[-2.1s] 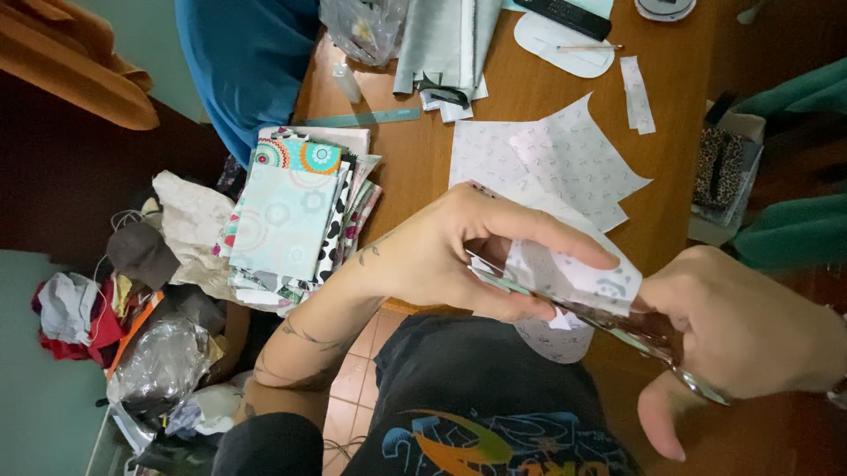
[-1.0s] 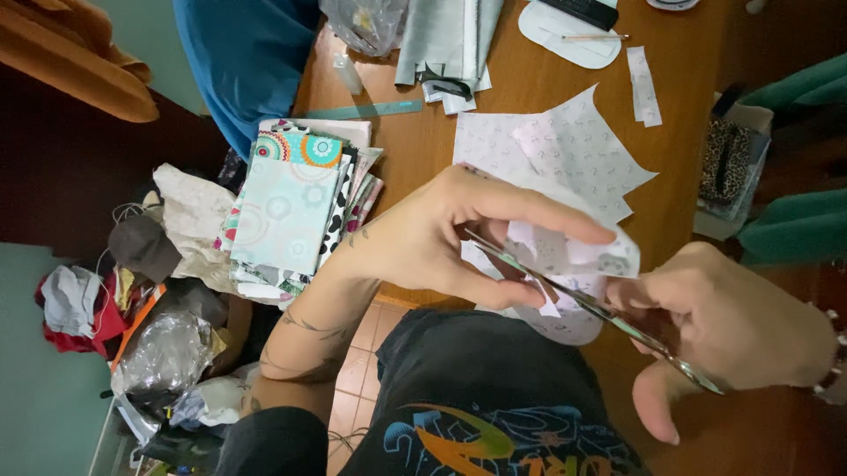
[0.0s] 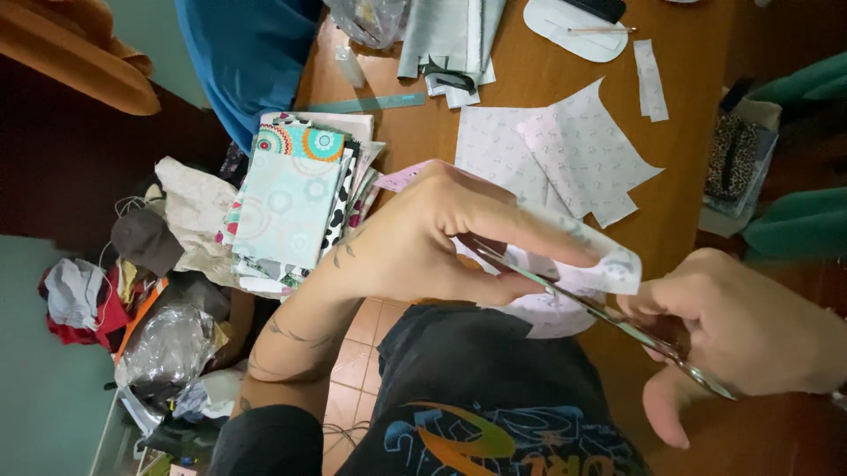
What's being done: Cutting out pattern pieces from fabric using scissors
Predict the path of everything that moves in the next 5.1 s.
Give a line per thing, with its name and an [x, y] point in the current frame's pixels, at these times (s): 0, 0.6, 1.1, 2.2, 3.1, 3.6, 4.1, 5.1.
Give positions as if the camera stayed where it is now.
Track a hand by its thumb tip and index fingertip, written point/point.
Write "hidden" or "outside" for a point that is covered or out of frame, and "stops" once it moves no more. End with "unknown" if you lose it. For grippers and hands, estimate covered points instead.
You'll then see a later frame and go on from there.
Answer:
metal scissors: [606, 317] [620, 326] [617, 326] [613, 336] [603, 327] [666, 337] [713, 196] outside
large pink anchor-print fabric piece: [562, 264] [567, 240] [562, 263] [562, 282] [568, 280] [557, 258] [520, 213] [668, 228]
left hand: [547, 290]/[586, 258] [556, 290]/[593, 271] [556, 303]/[593, 275] [541, 310]/[596, 279] [547, 310]/[594, 273] [534, 271]/[580, 226] [513, 220]/[574, 221] [513, 127]/[508, 125]
right hand: [650, 451]/[693, 338] [676, 475]/[682, 338] outside/[707, 336] [645, 466]/[694, 339] [633, 451]/[680, 339] [719, 449]/[693, 352] [577, 237]/[612, 216] [760, 261]/[802, 246]

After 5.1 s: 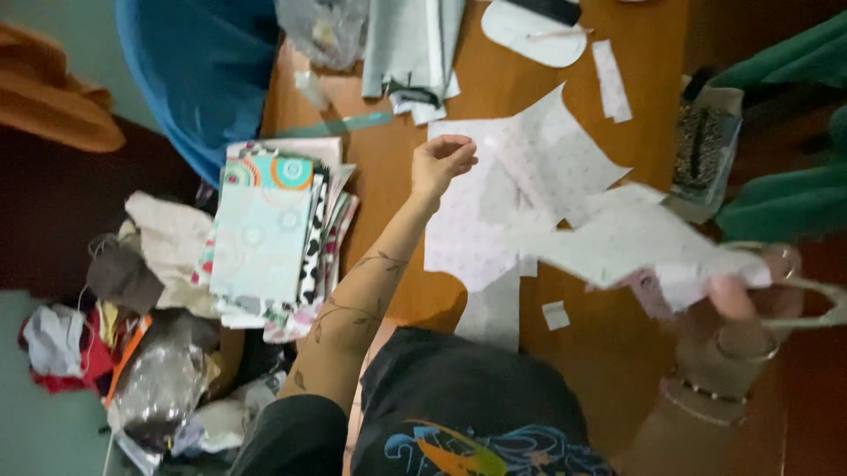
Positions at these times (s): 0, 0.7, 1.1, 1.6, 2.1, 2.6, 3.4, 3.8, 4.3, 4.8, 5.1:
metal scissors: [814, 297] outside [845, 412] [832, 404] [712, 256] [694, 280] [801, 174] [771, 162] [679, 162] [627, 242] [579, 389]
large pink anchor-print fabric piece: [629, 241] [711, 371] [756, 380] [682, 378] [546, 222] [537, 233] [607, 198] [539, 228] [512, 230] [390, 242] [428, 214]
left hand: [474, 146]/[469, 144] [550, 276]/[556, 269] [560, 311]/[563, 292] [469, 272]/[482, 219] [462, 363]/[510, 335] [530, 219]/[530, 207] [499, 228]/[514, 228] [375, 242]/[372, 226] [440, 263]/[453, 256] [423, 267]/[421, 263] [438, 270]/[412, 190]
right hand: [716, 270]/[754, 252] [764, 417]/[755, 396] outside [824, 444]/[799, 450] [578, 268]/[610, 260] [585, 309]/[623, 291] [688, 192]/[713, 191] [635, 182]/[676, 187] [576, 166]/[584, 171] [592, 282]/[592, 280] [563, 463]/[561, 387]

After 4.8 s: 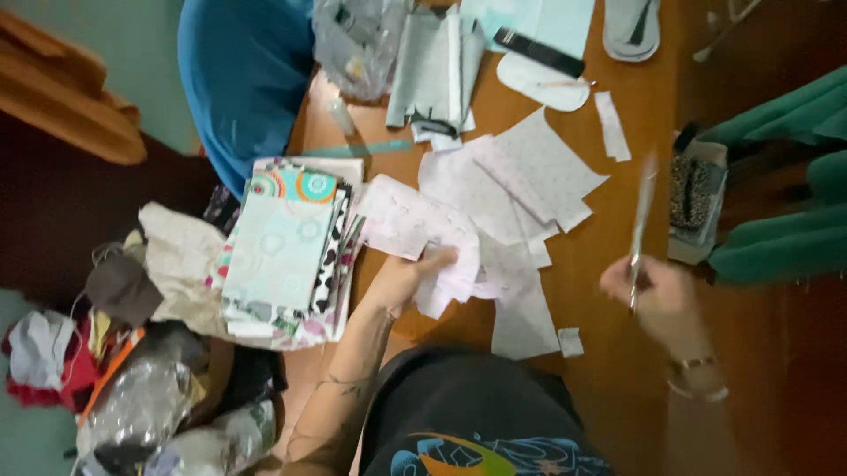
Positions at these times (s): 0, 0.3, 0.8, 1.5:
metal scissors: [638, 245] [600, 372] [600, 356] [584, 372]
large pink anchor-print fabric piece: [423, 231] [468, 197] [454, 191] [453, 223]
left hand: [455, 253]/[449, 255] [478, 243]/[451, 180] [475, 275]/[469, 216] [456, 311]/[461, 192]
right hand: [606, 282]/[605, 281] [587, 440]/[582, 373] [615, 470]/[646, 374] [626, 425]/[636, 414]

